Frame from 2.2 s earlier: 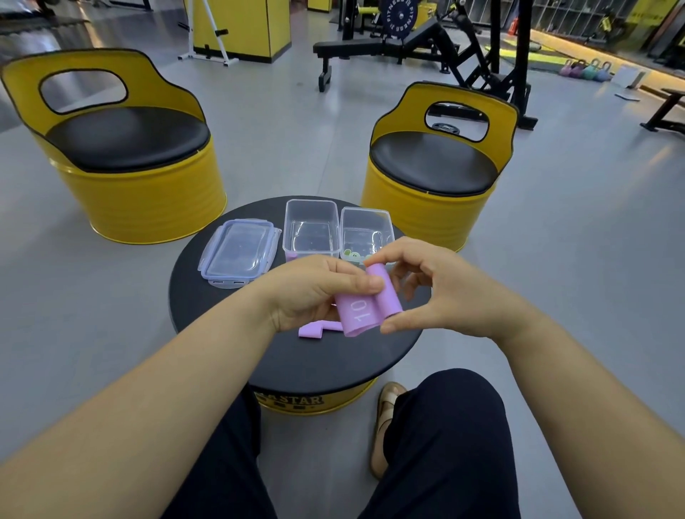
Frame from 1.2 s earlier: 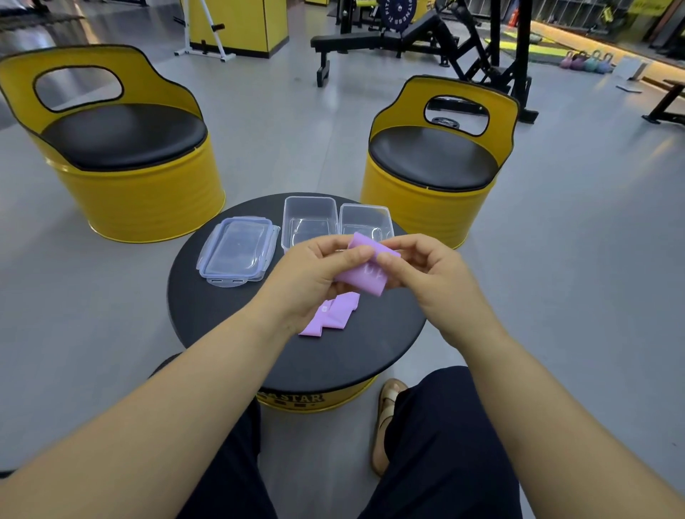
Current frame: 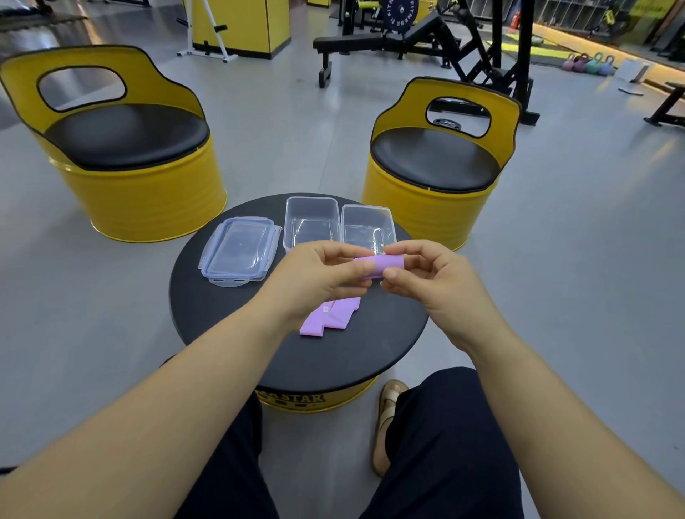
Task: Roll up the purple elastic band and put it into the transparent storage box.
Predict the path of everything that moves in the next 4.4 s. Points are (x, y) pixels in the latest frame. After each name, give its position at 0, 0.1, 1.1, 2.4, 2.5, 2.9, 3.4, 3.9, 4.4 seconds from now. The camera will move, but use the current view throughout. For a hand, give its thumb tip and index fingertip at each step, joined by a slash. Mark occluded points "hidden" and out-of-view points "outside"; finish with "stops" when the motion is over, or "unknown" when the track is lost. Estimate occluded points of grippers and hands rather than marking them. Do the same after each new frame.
purple elastic band: (380, 264) (377, 263) (330, 265) (304, 255) stops
left hand: (375, 266)/(378, 257) (374, 268)/(374, 254) (327, 271)/(325, 255) (295, 246)/(293, 247) stops
right hand: (384, 273)/(383, 252) (381, 275)/(382, 252) (333, 266)/(337, 257) (302, 252)/(301, 249) stops

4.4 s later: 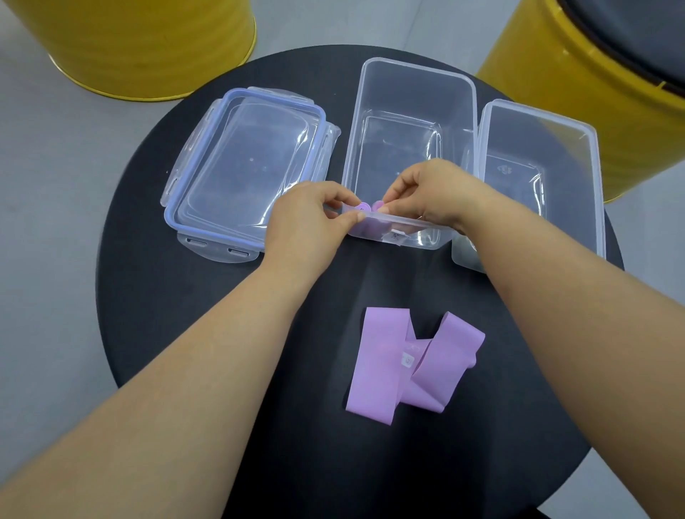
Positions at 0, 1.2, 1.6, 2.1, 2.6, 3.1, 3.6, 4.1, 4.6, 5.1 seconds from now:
purple elastic band: (411, 363) (411, 363) (411, 363) (413, 346) (510, 446) hidden hidden hidden hidden hidden
left hand: (369, 206)/(363, 208) (362, 204)/(350, 187) (371, 243)/(361, 252) (383, 308)/(382, 316) (290, 330)/(318, 325) unknown
right hand: (373, 213)/(383, 209) (380, 205)/(385, 208) (407, 242)/(401, 244) (462, 350)/(462, 352) outside unknown

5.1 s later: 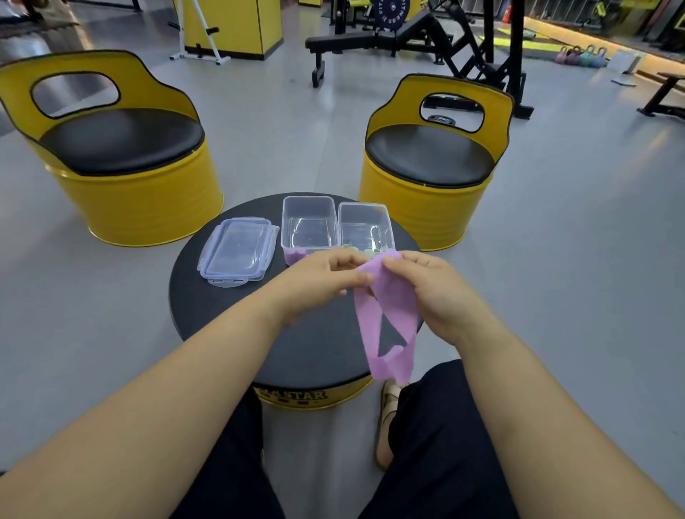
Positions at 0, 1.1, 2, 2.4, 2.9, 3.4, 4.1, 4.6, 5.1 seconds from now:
purple elastic band: (387, 316) (392, 278) (336, 299) (344, 270) (324, 304) (370, 304) (382, 294) (381, 284) (373, 295)
left hand: (376, 279)/(383, 273) (403, 218)/(421, 232) (255, 272)/(265, 267) (254, 228)/(259, 224) (337, 253)/(349, 257) (357, 250)/(378, 251) (380, 244)/(384, 242) (373, 225)/(382, 224) (376, 224)/(381, 220)
right hand: (380, 260)/(360, 274) (383, 310)/(382, 298) (413, 295)/(404, 291) unknown

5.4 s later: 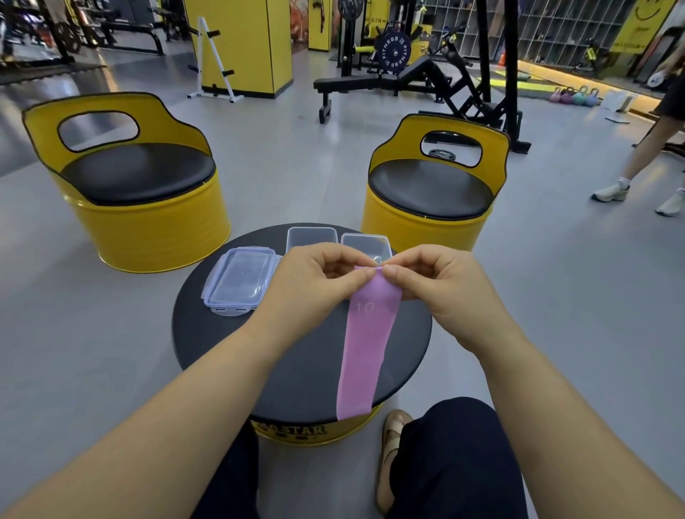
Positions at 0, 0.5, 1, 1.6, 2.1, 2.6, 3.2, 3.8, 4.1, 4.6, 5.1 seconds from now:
left hand: (373, 271)/(379, 265) (365, 271)/(377, 263) (366, 279)/(371, 274) (370, 277)/(376, 272) (369, 277)/(374, 269) (370, 286)/(375, 274) (368, 285)/(372, 280) (370, 290)/(372, 277) (372, 287)/(375, 283) stops
right hand: (384, 269)/(378, 268) (389, 272)/(378, 265) (378, 282)/(371, 276) (371, 278)/(364, 275) (375, 281)/(365, 273) (374, 286)/(371, 276) (372, 284)/(371, 272) (375, 290)/(370, 280) stops

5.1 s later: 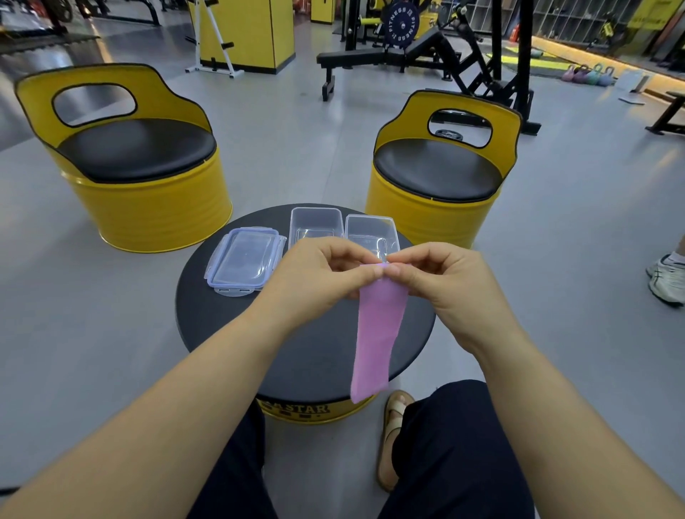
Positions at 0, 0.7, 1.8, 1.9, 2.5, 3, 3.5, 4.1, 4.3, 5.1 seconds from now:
purple elastic band: (378, 326) (381, 320) (363, 323) (366, 317) (351, 334) (354, 358) (357, 337) (350, 341) (356, 340) (368, 348)
left hand: (381, 269)/(383, 264) (384, 268)/(381, 257) (382, 265)/(383, 257) (380, 267)/(383, 254) (380, 291)/(381, 289) (377, 335)/(383, 319) (380, 306)/(390, 323) (390, 304)/(389, 320) (392, 302)/(393, 323) (390, 310)/(391, 332)
right hand: (386, 268)/(385, 261) (387, 264)/(383, 257) (387, 271)/(383, 256) (391, 265)/(381, 259) (375, 314)/(361, 265) (384, 363)/(347, 305) (386, 339)/(360, 288) (386, 335)/(357, 284) (385, 345)/(360, 290) (388, 351)/(357, 298)

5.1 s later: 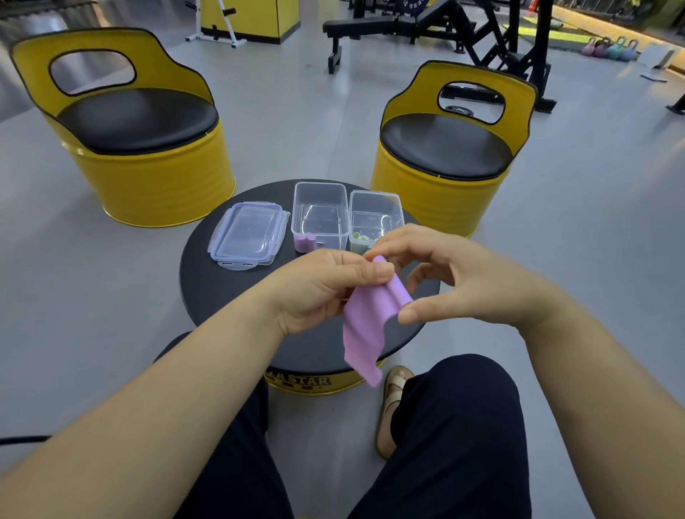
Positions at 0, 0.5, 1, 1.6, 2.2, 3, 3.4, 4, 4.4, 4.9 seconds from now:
purple elastic band: (371, 312) (373, 315) (369, 310) (373, 296) (381, 286) (382, 298) (371, 284) (368, 286) (359, 328) (357, 312)
left hand: (395, 275)/(395, 298) (402, 272)/(406, 300) (398, 267)/(402, 285) (387, 250)/(394, 246) (378, 258)/(383, 238) (382, 266)/(384, 245) (379, 264)/(383, 248) (377, 266)/(385, 259) (380, 298)/(392, 305) (387, 280)/(400, 295)
right hand: (392, 315)/(362, 264) (395, 313)/(372, 267) (398, 293)/(370, 245) (388, 248)/(390, 244) (393, 249)/(390, 238) (393, 260)/(389, 240) (393, 259)/(388, 243) (383, 277)/(386, 247) (388, 335)/(350, 278) (378, 318)/(364, 270)

